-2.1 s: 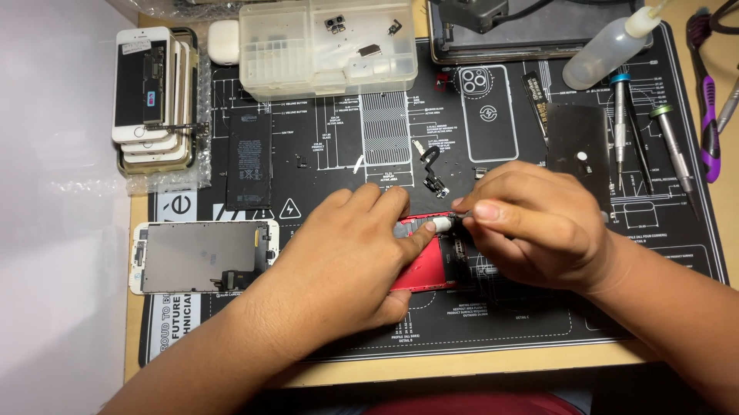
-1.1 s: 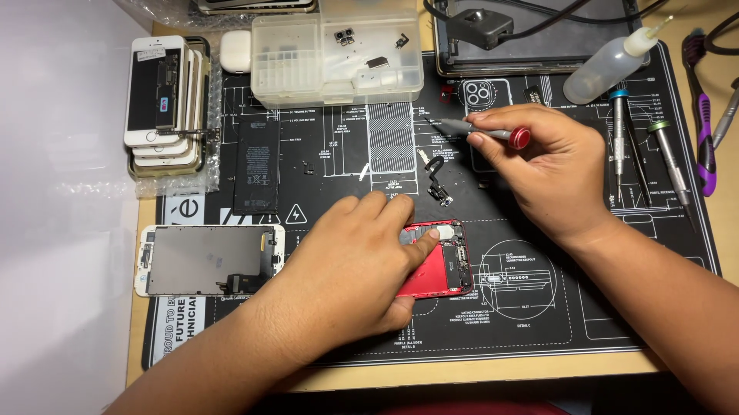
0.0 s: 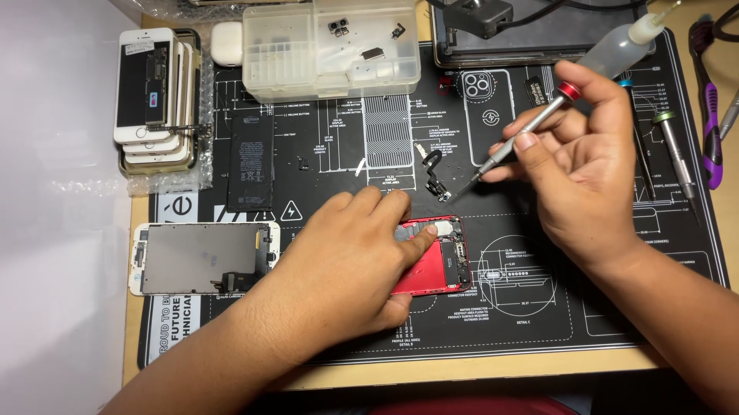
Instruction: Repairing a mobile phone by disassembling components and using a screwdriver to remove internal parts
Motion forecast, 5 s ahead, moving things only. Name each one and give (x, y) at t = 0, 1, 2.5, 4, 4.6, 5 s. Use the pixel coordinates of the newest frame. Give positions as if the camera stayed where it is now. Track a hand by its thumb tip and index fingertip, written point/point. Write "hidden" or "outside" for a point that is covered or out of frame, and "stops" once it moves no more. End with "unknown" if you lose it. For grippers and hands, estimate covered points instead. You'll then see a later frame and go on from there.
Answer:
red-capped silver screwdriver: (516, 141) (511, 144) (486, 197) (417, 226) stops
left hand: (409, 297)/(432, 228) (408, 297)/(429, 228) (407, 287)/(430, 231) (411, 288)/(396, 255) (407, 288)/(394, 257) (406, 291)/(405, 250)
right hand: (520, 135)/(562, 76) (501, 138)/(540, 80) (464, 216)/(527, 161) (430, 242)/(423, 218) (432, 234)/(427, 214) (439, 240)/(424, 211)

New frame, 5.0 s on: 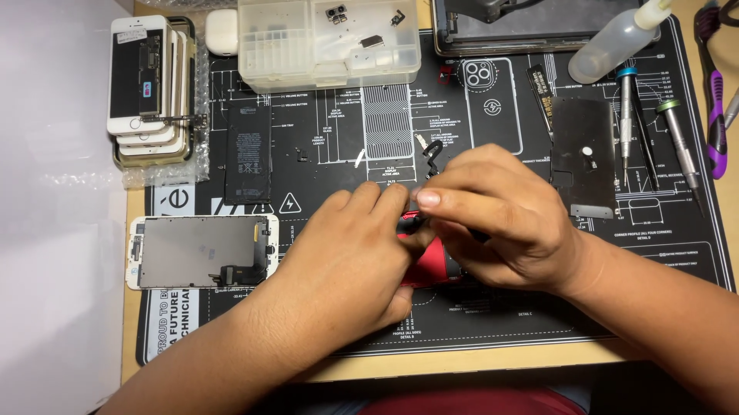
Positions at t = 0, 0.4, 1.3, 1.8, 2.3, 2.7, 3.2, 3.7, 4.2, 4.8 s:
red-capped silver screwdriver: (420, 212) (521, 170) (500, 99) (486, 101) (524, 84) (544, 81) (536, 85) stops
left hand: (408, 283)/(407, 241) (410, 283)/(436, 219) stops
right hand: (443, 228)/(427, 199) (510, 178)/(573, 150) (491, 107)/(505, 88) (482, 108)/(494, 94) (521, 89)/(597, 25) (544, 70)/(614, 15) (531, 79)/(595, 16) stops

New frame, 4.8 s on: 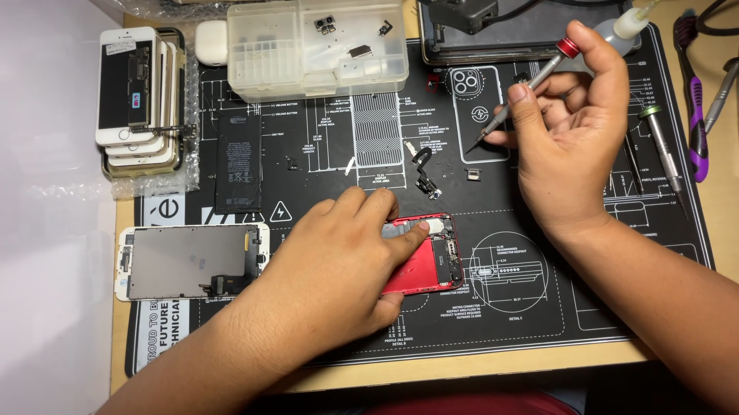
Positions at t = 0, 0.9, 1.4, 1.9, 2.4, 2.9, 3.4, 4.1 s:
red-capped silver screwdriver: (520, 98) (526, 98) (518, 115) (493, 141) (489, 143) (487, 143) (485, 143) (492, 138)
right hand: (517, 89)/(576, 31) (516, 88)/(578, 37) (504, 104)/(564, 51) (478, 130)/(516, 77) (465, 135)/(510, 80) (474, 135)/(509, 81) (481, 135)/(506, 78) (493, 127)/(516, 72)

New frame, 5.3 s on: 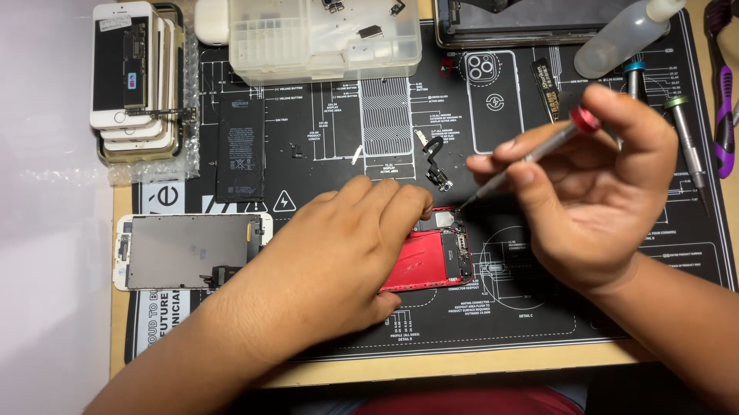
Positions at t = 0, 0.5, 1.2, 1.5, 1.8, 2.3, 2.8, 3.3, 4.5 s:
red-capped silver screwdriver: (524, 161) (490, 220) (461, 223) (458, 221) (455, 223) (445, 235) stops
left hand: (391, 301)/(418, 210) (395, 293)/(419, 217) (392, 298)/(403, 222) (394, 300)/(401, 224) (394, 297)/(403, 223) (392, 294)/(394, 226) (398, 301)/(392, 238) (387, 304)/(372, 261) (379, 305)/(377, 247)
right hand: (518, 165)/(593, 103) (473, 242)/(521, 202) (453, 234)/(486, 204) (451, 235)/(482, 203) (451, 237)/(479, 205) (444, 246)/(463, 231) (447, 250)/(467, 239) (450, 238)/(465, 227) (445, 241)/(458, 224)

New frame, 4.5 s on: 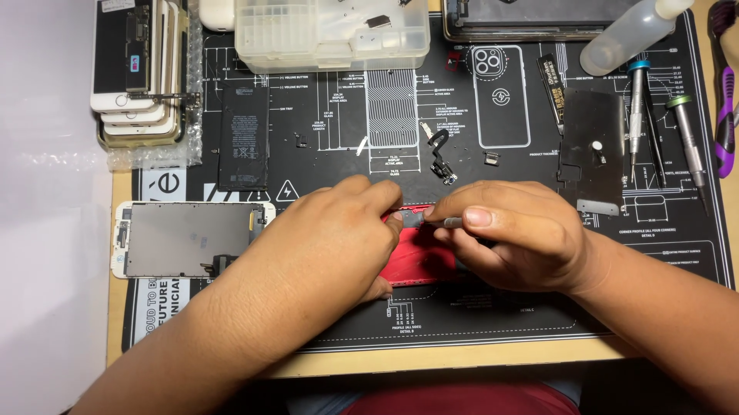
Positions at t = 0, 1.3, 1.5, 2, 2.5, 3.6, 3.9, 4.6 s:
red-capped silver screwdriver: (450, 222) (447, 221) (443, 224) (496, 215) (568, 190) outside (738, 89) (681, 111)
red phone housing: (409, 246) (408, 246) (408, 246) (408, 245) (407, 245) (439, 254) (437, 253) (437, 248)
left hand: (382, 296)/(382, 238) (385, 287)/(388, 235) (382, 285)/(388, 233) (388, 291)/(396, 230) (389, 309)/(386, 221) (406, 191)/(386, 184) (400, 205)/(377, 200) (416, 316)/(399, 214)
right hand: (452, 231)/(469, 212) (456, 231)/(470, 215) (449, 234)/(464, 218) (491, 221)/(473, 206) (530, 203)/(686, 184) (738, 128)/(738, 78) (717, 76)/(681, 75) (638, 123)/(640, 150)

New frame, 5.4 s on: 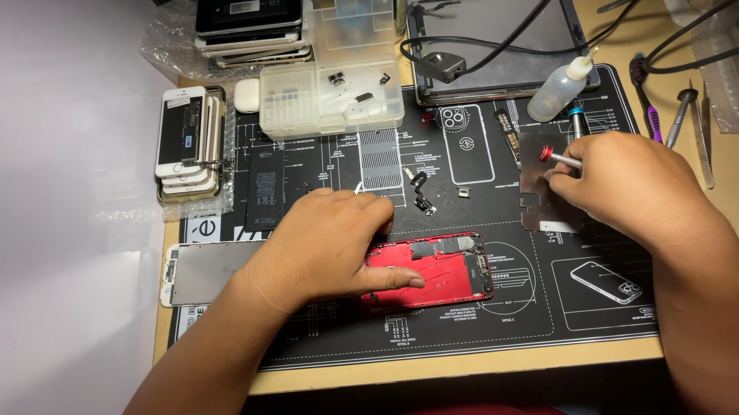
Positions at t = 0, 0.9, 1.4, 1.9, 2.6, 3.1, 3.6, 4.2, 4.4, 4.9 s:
red-capped silver screwdriver: (569, 161) (529, 160) (528, 157) (533, 156) (508, 184) (490, 172) (492, 168) (499, 163) (503, 162) (498, 190)
white-framed phone screen assembly: (222, 272) (222, 272) (222, 272) (222, 272) (222, 272) (220, 275) (227, 271) (231, 256) (235, 251) (357, 240)
left hand: (420, 286)/(374, 236) (316, 209)/(303, 214) (305, 194)/(295, 186) (285, 184)/(282, 180) (206, 239)/(168, 224) (234, 256)/(184, 259) (230, 255)/(160, 237) (223, 241)/(201, 219) (218, 232)/(207, 217) (337, 210)/(343, 172)
right hand: (561, 177)/(583, 191) (499, 169)/(510, 182) (499, 171)/(502, 178) (501, 163)/(504, 169) (488, 195)/(483, 188) (494, 179)/(486, 176) (497, 176)/(489, 173) (501, 175)/(498, 174) (504, 171)/(499, 173) (475, 215)/(463, 210)

